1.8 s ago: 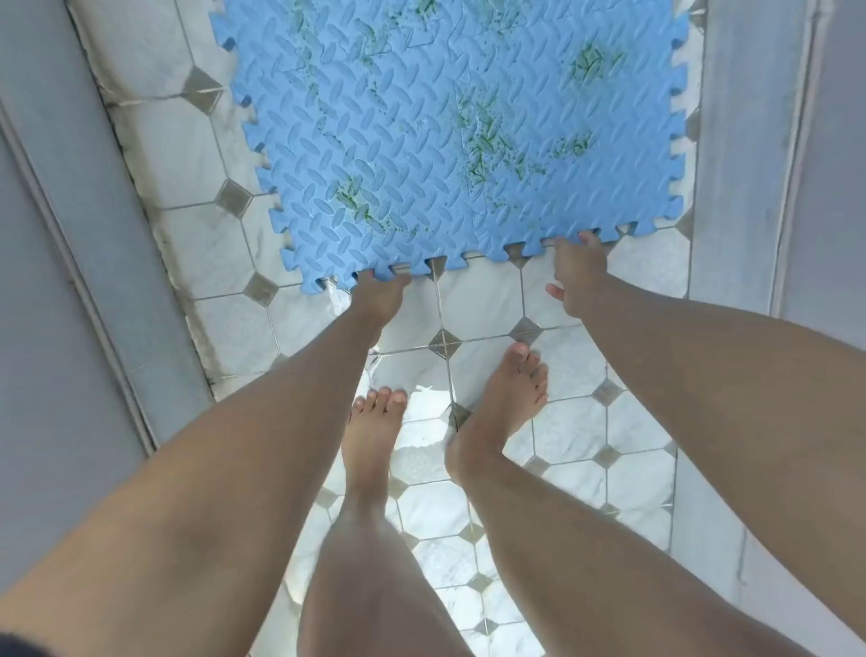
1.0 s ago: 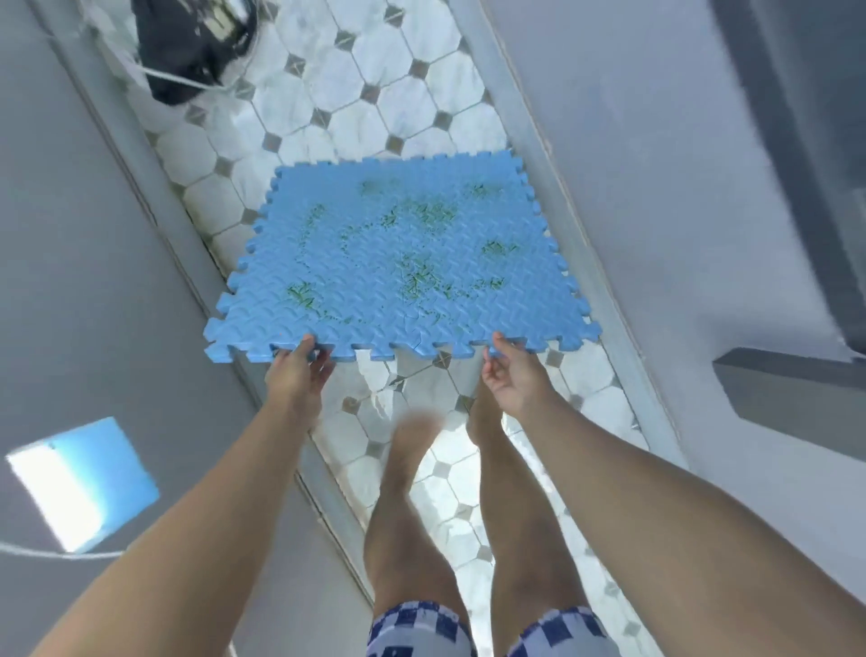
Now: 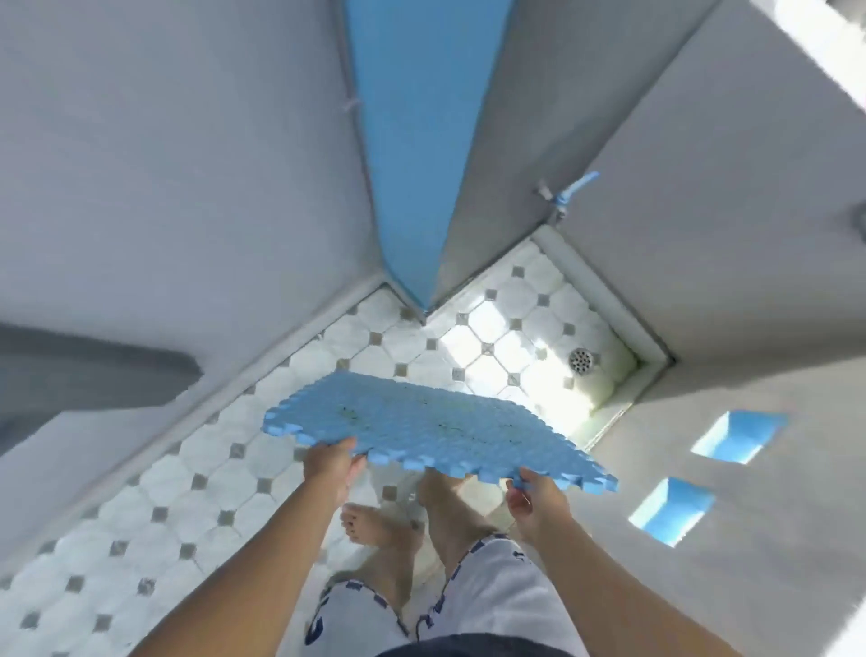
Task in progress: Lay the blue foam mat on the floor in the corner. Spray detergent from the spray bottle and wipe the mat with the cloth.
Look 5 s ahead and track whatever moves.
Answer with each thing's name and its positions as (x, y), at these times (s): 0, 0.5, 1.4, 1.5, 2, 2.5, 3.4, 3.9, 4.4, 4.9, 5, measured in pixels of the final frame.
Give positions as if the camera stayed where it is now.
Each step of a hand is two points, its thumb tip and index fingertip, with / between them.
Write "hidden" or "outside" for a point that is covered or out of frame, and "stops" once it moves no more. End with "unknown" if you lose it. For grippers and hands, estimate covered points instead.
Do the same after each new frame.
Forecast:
blue foam mat: (430, 423) (516, 386) (557, 331) (554, 335) (528, 359) stops
pink spray bottle: hidden hidden hidden hidden hidden outside outside (747, 225) (462, 345) (420, 363) (417, 360)
gray and yellow cloth: hidden (857, 252) (857, 252) (857, 252) (857, 252) (857, 252) (838, 243) (691, 327) (537, 396) (535, 343) (538, 328)
left hand: (358, 442)/(351, 435) (504, 353)/(481, 345) (539, 303)/(514, 291) (526, 313)/(506, 305) (526, 313)/(512, 315) outside/(856, 139) outside outside/(843, 192) (515, 318)/(501, 328) (465, 338)/(448, 345) (462, 338)/(446, 342)
right hand: (514, 473)/(515, 475) (624, 450)/(627, 454) (615, 394)/(610, 405) (605, 401)/(598, 407) (594, 410)/(593, 411) outside outside (846, 299)/(829, 298) (577, 381)/(570, 377) (539, 343)/(532, 347) (538, 335)/(531, 338)

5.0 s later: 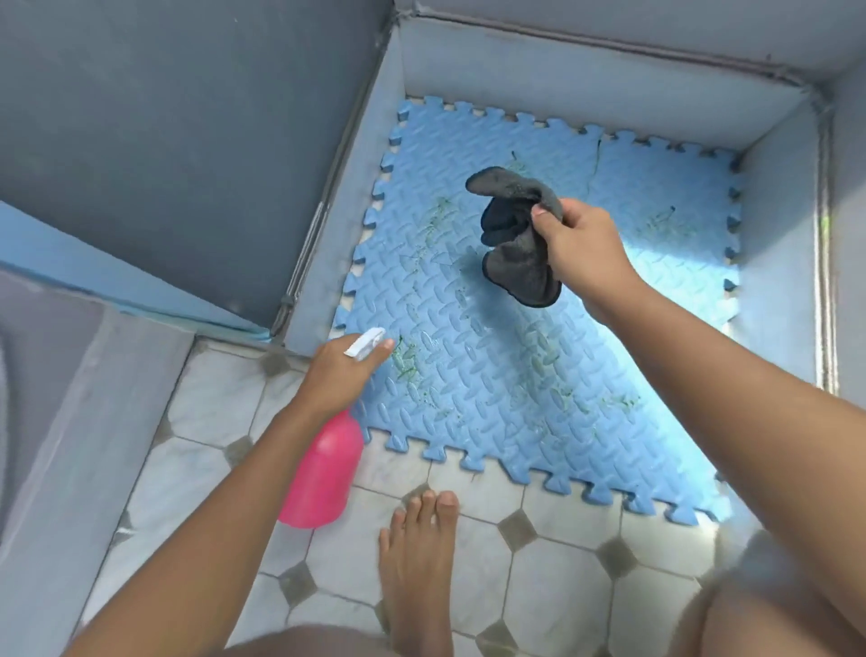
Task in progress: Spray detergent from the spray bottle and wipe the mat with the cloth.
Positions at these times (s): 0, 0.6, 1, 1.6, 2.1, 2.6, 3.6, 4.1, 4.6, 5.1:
pink spray bottle: (325, 454) (304, 510) (298, 498) (280, 498) (281, 501) (279, 502) (295, 473) (312, 459) (313, 462) (299, 472)
gray and yellow cloth: (517, 237) (486, 251) (492, 264) (495, 261) (492, 259) (489, 261) (497, 256) (505, 225) (517, 218) (487, 267)
left hand: (390, 339)/(366, 371) (372, 399)/(346, 412) (368, 394)/(355, 389) (363, 400)/(309, 417) (369, 415)/(328, 424) (375, 430)/(329, 427) (367, 367)/(331, 388) (378, 349)/(335, 369) (396, 373)/(366, 381) (369, 365)/(346, 381)
right hand: (533, 206)/(523, 229) (504, 247)/(496, 261) (505, 251)/(496, 261) (509, 245)/(500, 255) (503, 248)/(497, 259) (499, 251)/(490, 259) (511, 239)/(502, 253) (531, 205)/(513, 215) (547, 196)/(526, 203) (490, 259)/(484, 255)

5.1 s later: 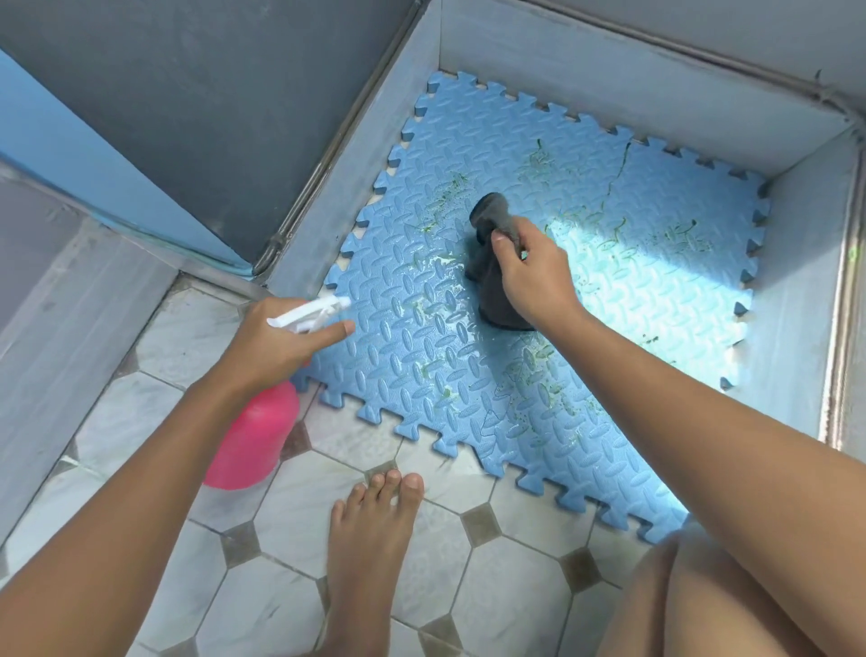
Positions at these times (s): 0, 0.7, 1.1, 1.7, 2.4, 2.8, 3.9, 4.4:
pink spray bottle: (257, 420) (281, 394) (277, 393) (324, 385) (427, 373) (424, 371) (353, 366) (339, 387)
gray and yellow cloth: (494, 261) (426, 257) (356, 325) (461, 323) (713, 321) (703, 326) (687, 330) (683, 330)
left hand: (352, 322)/(325, 336) (366, 468)/(369, 457) (366, 461)/(376, 454) (442, 289)/(421, 276) (555, 343)/(501, 321) (552, 338)/(500, 326) (499, 391)/(451, 365) (484, 403)/(433, 379)
right hand: (498, 234)/(492, 231) (434, 260)/(432, 236) (367, 351)/(351, 323) (468, 308)/(451, 298) (744, 307)/(750, 286) (727, 322)/(735, 295) (706, 327)/(715, 307) (693, 297)/(702, 305)

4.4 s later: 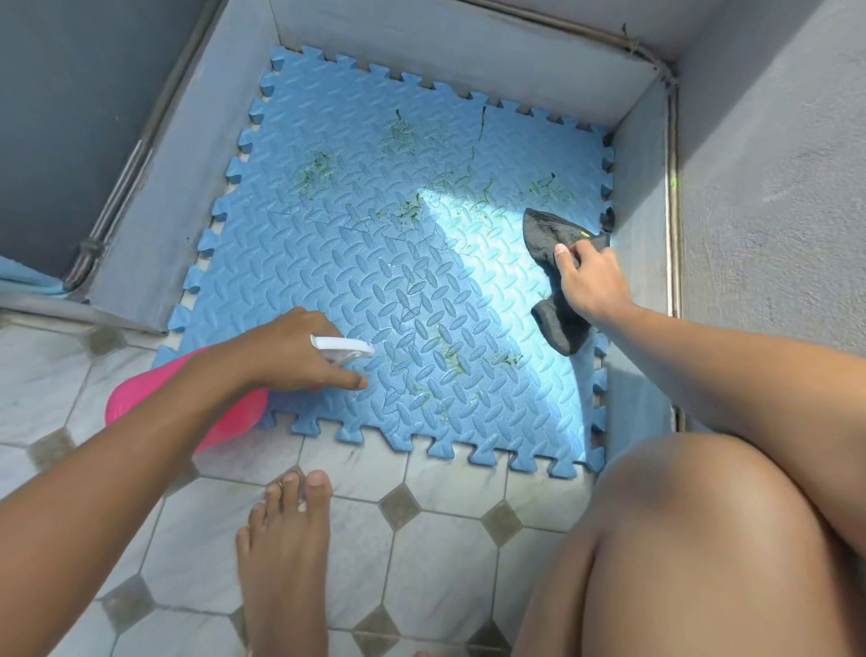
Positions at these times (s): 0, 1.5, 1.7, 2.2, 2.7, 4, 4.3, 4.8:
pink spray bottle: (200, 398) (251, 442) (229, 434) (235, 433) (227, 423) (356, 248) (351, 242) (350, 243)
gray and yellow cloth: (558, 278) (485, 284) (381, 323) (501, 284) (567, 274) (579, 254) (579, 250) (581, 245)
left hand: (371, 382)/(314, 369) (374, 347)/(327, 374) (344, 323)/(319, 337) (358, 330)/(326, 347) (342, 314)/(328, 325) (470, 177)/(423, 180) (468, 184)/(420, 181) (461, 179)/(415, 191)
right hand: (558, 245)/(570, 252) (465, 292)/(468, 278) (389, 358)/(378, 340) (498, 311)/(496, 296) (567, 288)/(569, 280) (573, 242)/(601, 231) (573, 238)/(597, 236) (581, 236)/(596, 234)

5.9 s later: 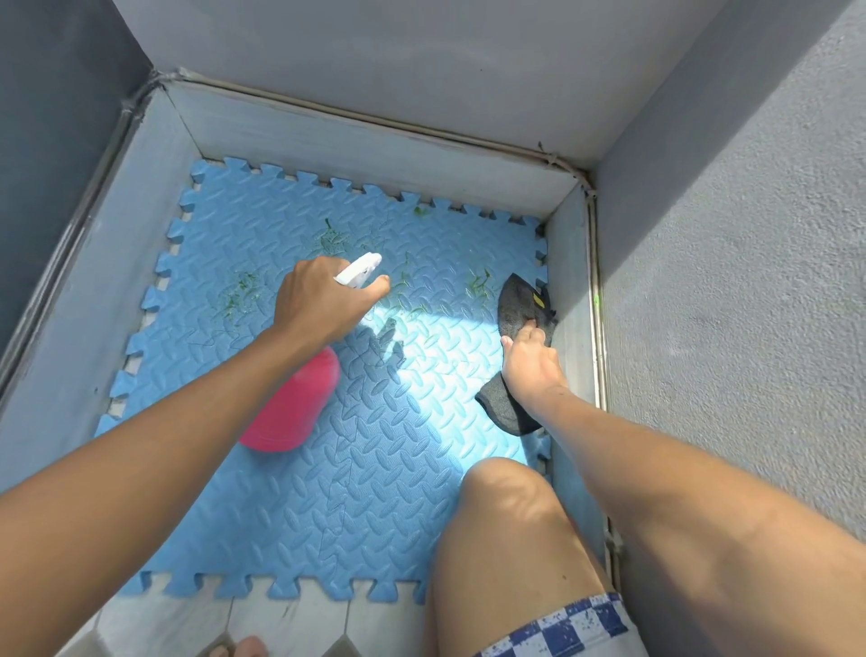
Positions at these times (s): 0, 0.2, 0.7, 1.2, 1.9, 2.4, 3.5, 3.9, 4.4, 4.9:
pink spray bottle: (294, 390) (285, 392) (253, 432) (238, 417) (220, 422) (202, 455) (192, 489) (183, 487) (177, 488) (170, 468)
gray and yellow cloth: (521, 347) (520, 348) (518, 291) (387, 319) (473, 247) (454, 267) stops
left hand: (383, 278)/(344, 299) (392, 298)/(339, 304) (359, 322)/(312, 346) (318, 291)/(282, 314) (275, 291)/(251, 315) (276, 314)/(227, 351) (299, 361)/(252, 378) (246, 335)/(204, 369) (261, 344)/(217, 370) (270, 339)/(231, 360)
right hand: (511, 341)/(537, 324) (512, 340)/(538, 322) (514, 279)/(530, 268) (375, 348)/(376, 327) (472, 260)/(486, 248) (442, 291)/(451, 270) stops

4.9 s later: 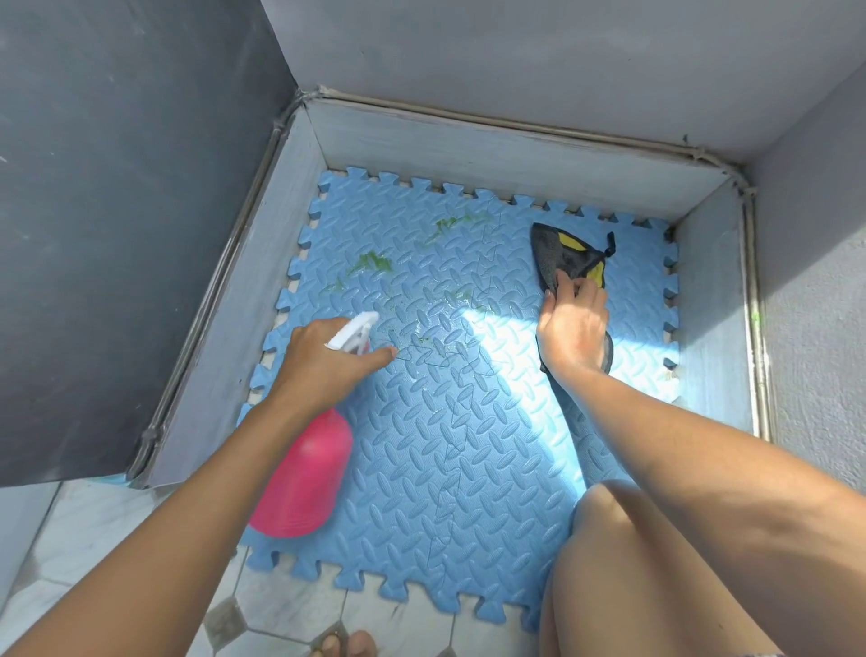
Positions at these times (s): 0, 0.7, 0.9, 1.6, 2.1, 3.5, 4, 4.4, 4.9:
pink spray bottle: (306, 461) (300, 426) (293, 414) (273, 421) (275, 421) (275, 424) (275, 420) (284, 423) (288, 427)
gray and yellow cloth: (570, 275) (570, 273) (553, 249) (360, 342) (407, 330) (440, 218) (457, 224) (624, 250) (431, 313)
left hand: (394, 343)/(357, 362) (354, 292)/(325, 323) (367, 289)/(328, 314) (293, 294)/(280, 317) (292, 296)/(280, 313) (286, 300)/(276, 317) (283, 290)/(280, 305) (313, 296)/(301, 314) (326, 300)/(308, 321)
right hand: (556, 298)/(567, 278) (553, 296)/(563, 278) (534, 261)/(545, 246) (370, 362)/(359, 339) (396, 366)/(388, 337) (409, 228)/(419, 220) (470, 238)/(475, 226) (593, 268)/(605, 254) (448, 319)/(443, 301)

